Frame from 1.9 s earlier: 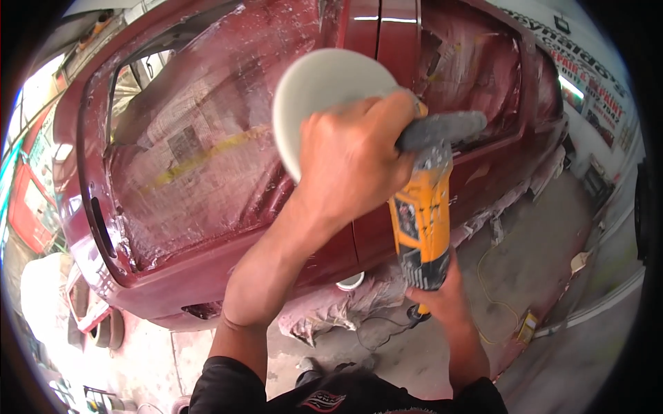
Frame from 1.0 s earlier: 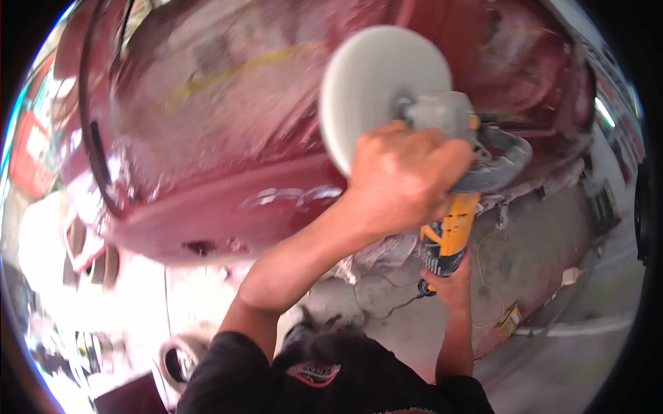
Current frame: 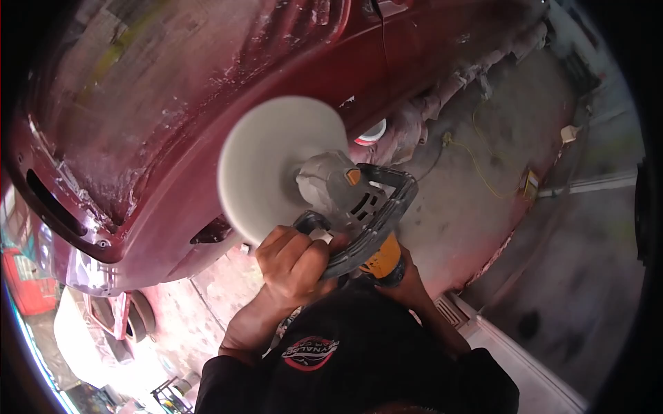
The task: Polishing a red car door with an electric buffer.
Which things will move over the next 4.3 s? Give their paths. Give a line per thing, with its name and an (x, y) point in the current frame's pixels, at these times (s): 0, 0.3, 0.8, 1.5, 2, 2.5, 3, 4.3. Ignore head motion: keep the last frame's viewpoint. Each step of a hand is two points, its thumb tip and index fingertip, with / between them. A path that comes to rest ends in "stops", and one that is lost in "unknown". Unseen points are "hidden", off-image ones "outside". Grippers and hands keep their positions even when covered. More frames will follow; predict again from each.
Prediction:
yellow electric buffer with white pad: (337, 197) (384, 141) (380, 134) (408, 121) (310, 202) (328, 202) (408, 127) (376, 143)
left hand: (338, 239)/(323, 246) (387, 173)/(374, 177) (386, 172)/(375, 174) (414, 159)/(411, 151) (304, 260)/(286, 271) (329, 243)/(317, 253) (420, 143)/(414, 146) (385, 182)/(374, 179)
right hand: (374, 287)/(392, 240) (410, 261)/(430, 216) (422, 248)/(440, 201) (444, 239)/(461, 196) (399, 269)/(408, 218) (395, 280)/(401, 230) (419, 249)/(437, 207) (439, 238)/(451, 188)

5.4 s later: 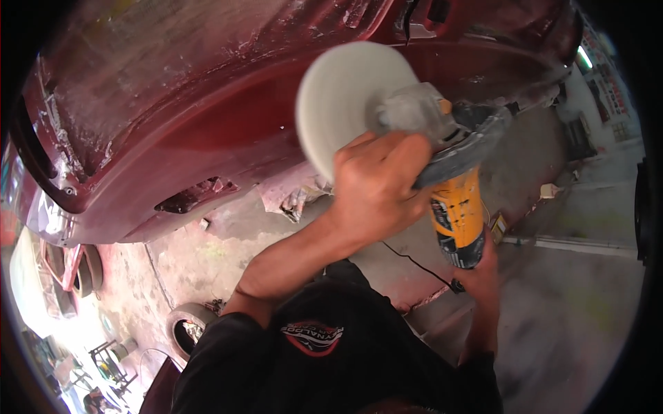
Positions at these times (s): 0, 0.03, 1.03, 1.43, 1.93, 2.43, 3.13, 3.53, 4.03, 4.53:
yellow electric buffer with white pad: (420, 135) (410, 136) (328, 86) (357, 75) (357, 72) (347, 89) (369, 165) (401, 158) (375, 163) (379, 159)
left hand: (416, 172)/(414, 165) (403, 178)/(402, 172) (418, 155)/(410, 177) (438, 143)/(438, 152) (445, 140)/(445, 153) (431, 156)/(425, 169) (386, 205)/(390, 202) (404, 199)/(406, 190) (383, 210)/(370, 213) (376, 208)/(355, 213)
right hand: (453, 265)/(475, 219) (449, 265)/(471, 218) (262, 223)/(289, 174) (265, 205)/(297, 160) (259, 202)/(290, 157) (274, 216)/(302, 172) (362, 277)/(385, 237) (406, 272)/(433, 235) (408, 276)/(431, 231) (409, 273)/(436, 229)

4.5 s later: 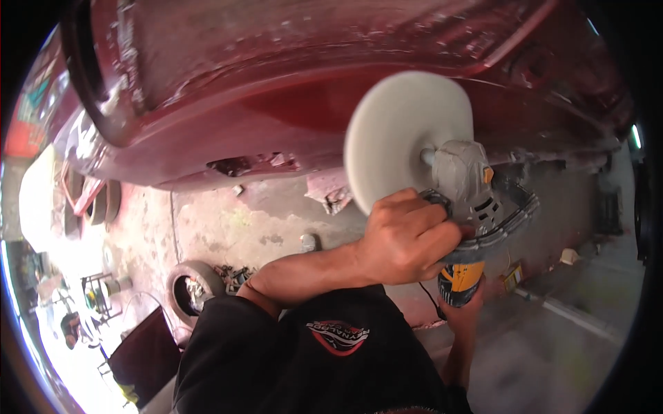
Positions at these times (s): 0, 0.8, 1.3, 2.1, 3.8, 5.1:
yellow electric buffer with white pad: (454, 186) (406, 201) (378, 209) (387, 203) (500, 178) (539, 173)
left hand: (454, 238)/(438, 238) (420, 249)/(415, 249) (404, 252)/(400, 258) (411, 251)/(412, 254) (514, 199)/(522, 201) (557, 195)/(562, 193)
right hand: (438, 299)/(474, 265) (363, 294)/(395, 267) (344, 292)/(374, 265) (353, 287)/(384, 257) (448, 269)/(470, 244) (503, 256)/(519, 235)

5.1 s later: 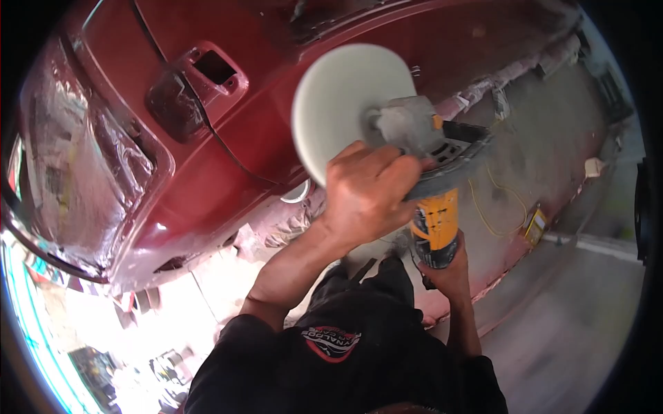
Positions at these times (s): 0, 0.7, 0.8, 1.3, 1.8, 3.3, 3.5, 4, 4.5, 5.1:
yellow electric buffer with white pad: (406, 143) (362, 161) (339, 177) (348, 188) (426, 146) (352, 189) (317, 215) (396, 171) (342, 213) (403, 174)
left hand: (414, 178)/(405, 178) (348, 213)/(324, 227) (320, 236)/(295, 243) (345, 239)/(333, 241) (446, 168)/(455, 161) (372, 228)/(369, 234) (339, 256)/(334, 262) (410, 200)/(413, 197) (366, 238)/(359, 249) (423, 191)/(431, 187)
right hand: (419, 264)/(444, 224) (412, 275)/(436, 230) (401, 283)/(427, 236) (380, 289)/(404, 247) (400, 258)/(416, 229) (355, 281)/(370, 245) (339, 297)/(352, 259) (370, 271)/(387, 240) (347, 296)/(360, 261) (381, 265)/(395, 237)

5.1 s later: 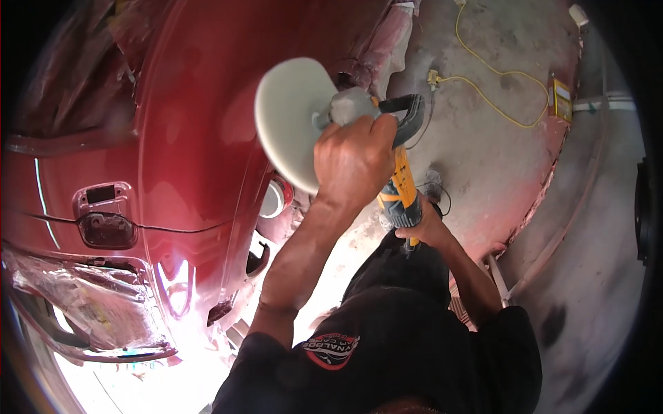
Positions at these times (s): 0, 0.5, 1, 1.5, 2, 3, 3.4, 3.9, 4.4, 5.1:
yellow electric buffer with white pad: (357, 129) (359, 139) (354, 165) (385, 84) (400, 48) (321, 217) (329, 136) (351, 58) (339, 174) (391, 73)
left hand: (376, 143)/(379, 135) (370, 160)/(365, 160) (350, 199)/(337, 207) (389, 102)/(374, 111) (399, 62)/(387, 60) (321, 268)/(310, 268) (341, 179)/(330, 192) (368, 82)/(360, 81) (341, 220)/(338, 219) (428, 85)/(410, 79)
right hand: (396, 234)/(400, 194) (401, 234)/(409, 196) (408, 238)/(421, 197) (440, 183)/(452, 140) (445, 158)/(456, 120) (394, 269)/(399, 225) (397, 234)/(404, 184) (414, 180)/(423, 135) (413, 234)/(413, 190) (474, 129)/(466, 87)

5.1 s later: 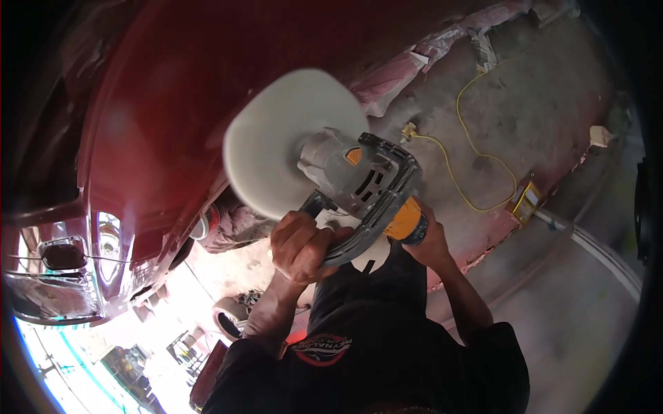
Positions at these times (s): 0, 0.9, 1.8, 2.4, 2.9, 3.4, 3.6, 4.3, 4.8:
yellow electric buffer with white pad: (337, 171) (435, 92) (510, 45) (503, 47) (395, 115) (419, 102) (462, 68) (516, 42) (398, 115)
left hand: (350, 229)/(328, 229) (455, 138)/(449, 121) (520, 53)/(524, 47) (522, 56)/(525, 47) (420, 162)/(400, 153) (425, 140)/(425, 132) (471, 95)/(477, 87) (532, 43)/(534, 32) (408, 166)/(405, 164)
right hand: (400, 237)/(414, 197) (464, 188)/(484, 153) (509, 149)/(526, 122) (493, 151)/(511, 127) (440, 212)/(463, 172) (457, 204)/(478, 163) (486, 181)/(506, 144) (496, 137)/(513, 117) (408, 223)/(428, 188)

